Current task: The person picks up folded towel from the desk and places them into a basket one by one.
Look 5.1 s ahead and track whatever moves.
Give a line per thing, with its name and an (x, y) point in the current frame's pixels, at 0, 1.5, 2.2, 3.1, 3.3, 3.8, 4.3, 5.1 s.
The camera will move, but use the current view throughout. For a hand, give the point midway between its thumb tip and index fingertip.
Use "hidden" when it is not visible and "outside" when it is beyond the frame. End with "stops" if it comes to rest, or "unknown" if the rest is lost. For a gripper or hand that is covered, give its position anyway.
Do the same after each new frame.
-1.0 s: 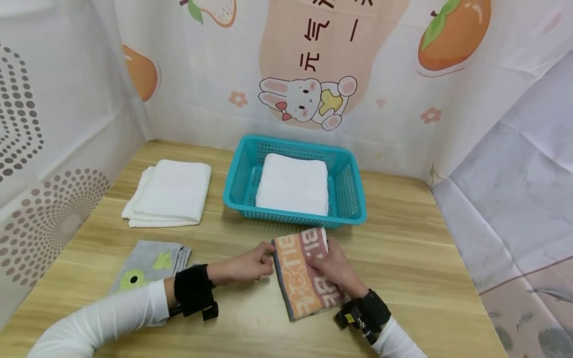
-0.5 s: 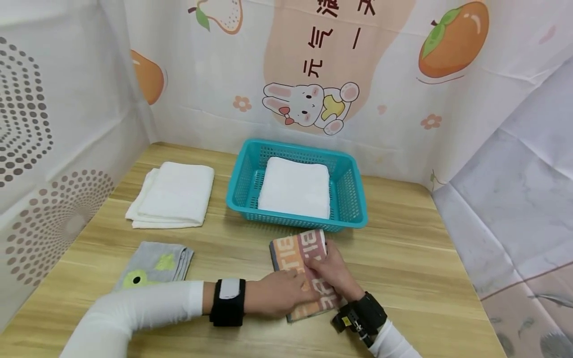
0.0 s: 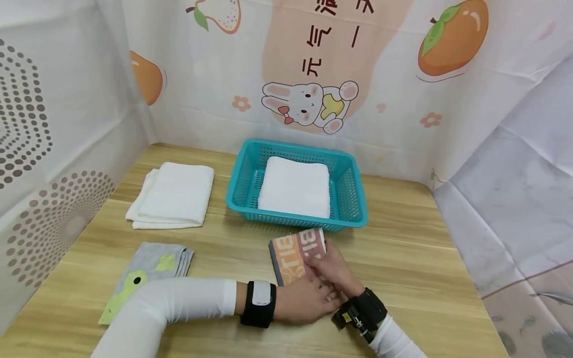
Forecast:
orange and maroon lettered towel: (303, 268) (298, 271) (294, 276) (294, 275) (296, 271) (303, 248) (305, 229) (310, 184)
left hand: (341, 308) (287, 262) (291, 264) (291, 265) (292, 261) (299, 237) (302, 217) (305, 175)
right hand: (316, 250) (311, 253) (318, 251) (311, 249) (313, 244) (322, 223) (323, 206) (318, 177)

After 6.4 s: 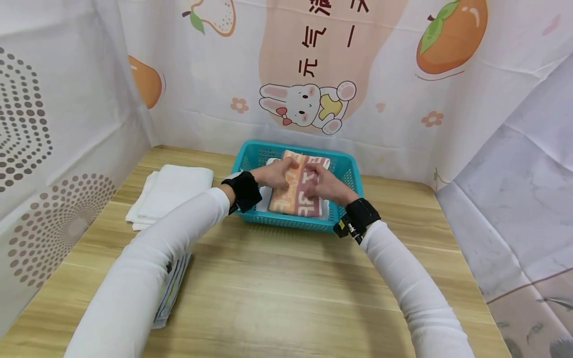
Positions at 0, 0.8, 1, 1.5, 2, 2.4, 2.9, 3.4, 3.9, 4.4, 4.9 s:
left hand: (297, 176) (289, 184) (286, 186) (277, 199) (284, 194) (283, 193) (287, 203) (283, 216) (280, 223) (277, 240) (269, 256)
right hand: (310, 178) (310, 191) (309, 194) (312, 206) (312, 206) (311, 206) (319, 203) (322, 221) (319, 236) (317, 250) (311, 261)

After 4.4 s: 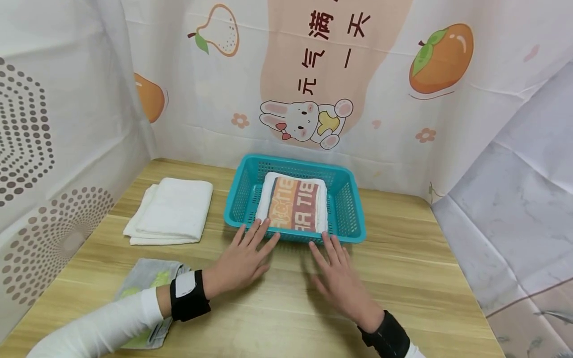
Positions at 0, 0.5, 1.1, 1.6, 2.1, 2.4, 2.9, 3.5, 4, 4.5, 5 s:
grey and green towel: (149, 285) (149, 285) (149, 285) (149, 285) (149, 285) (149, 285) (149, 285) (149, 285) (149, 285) (150, 297) (154, 297)
left hand: (278, 253) (269, 271) (244, 257) (227, 255) (213, 257) (199, 258) (178, 270) (166, 274) (153, 281) (141, 294) (147, 293)
right hand: (318, 264) (312, 275) (315, 272) unknown

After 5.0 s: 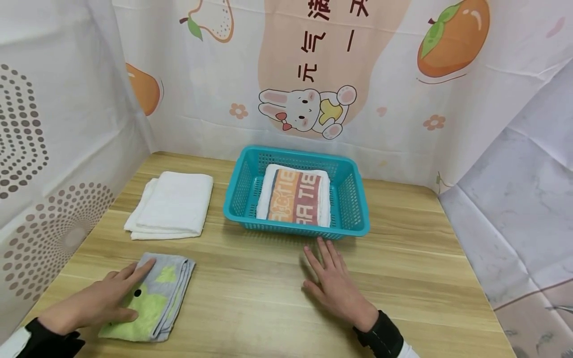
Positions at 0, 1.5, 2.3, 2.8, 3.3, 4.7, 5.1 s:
grey and green towel: (149, 297) (165, 293) (180, 289) (183, 290) (188, 294) (198, 300) (202, 298)
left hand: (149, 288) (163, 285) (178, 286) (182, 287) (188, 289) (200, 292) (205, 292)

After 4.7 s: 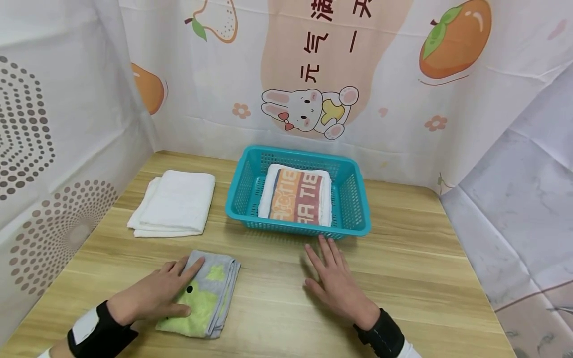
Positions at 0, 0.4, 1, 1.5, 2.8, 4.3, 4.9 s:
grey and green towel: (201, 294) (206, 293) (213, 294) (218, 293) (238, 294) (253, 294) (258, 295)
left hand: (201, 289) (207, 289) (215, 289) (220, 289) (238, 289) (253, 290) (258, 290)

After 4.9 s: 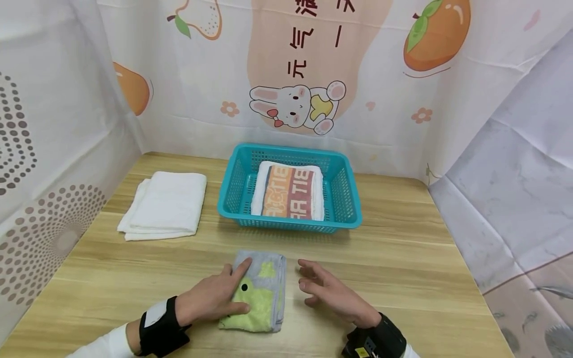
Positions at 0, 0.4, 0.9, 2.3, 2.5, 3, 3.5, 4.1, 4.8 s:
grey and green towel: (254, 291) (259, 291) (264, 292) (273, 290) (275, 290) (281, 287) (281, 286) stops
left hand: (254, 287) (258, 287) (263, 287) (270, 280) (270, 278) (272, 272) (271, 266) (269, 263) (275, 269)

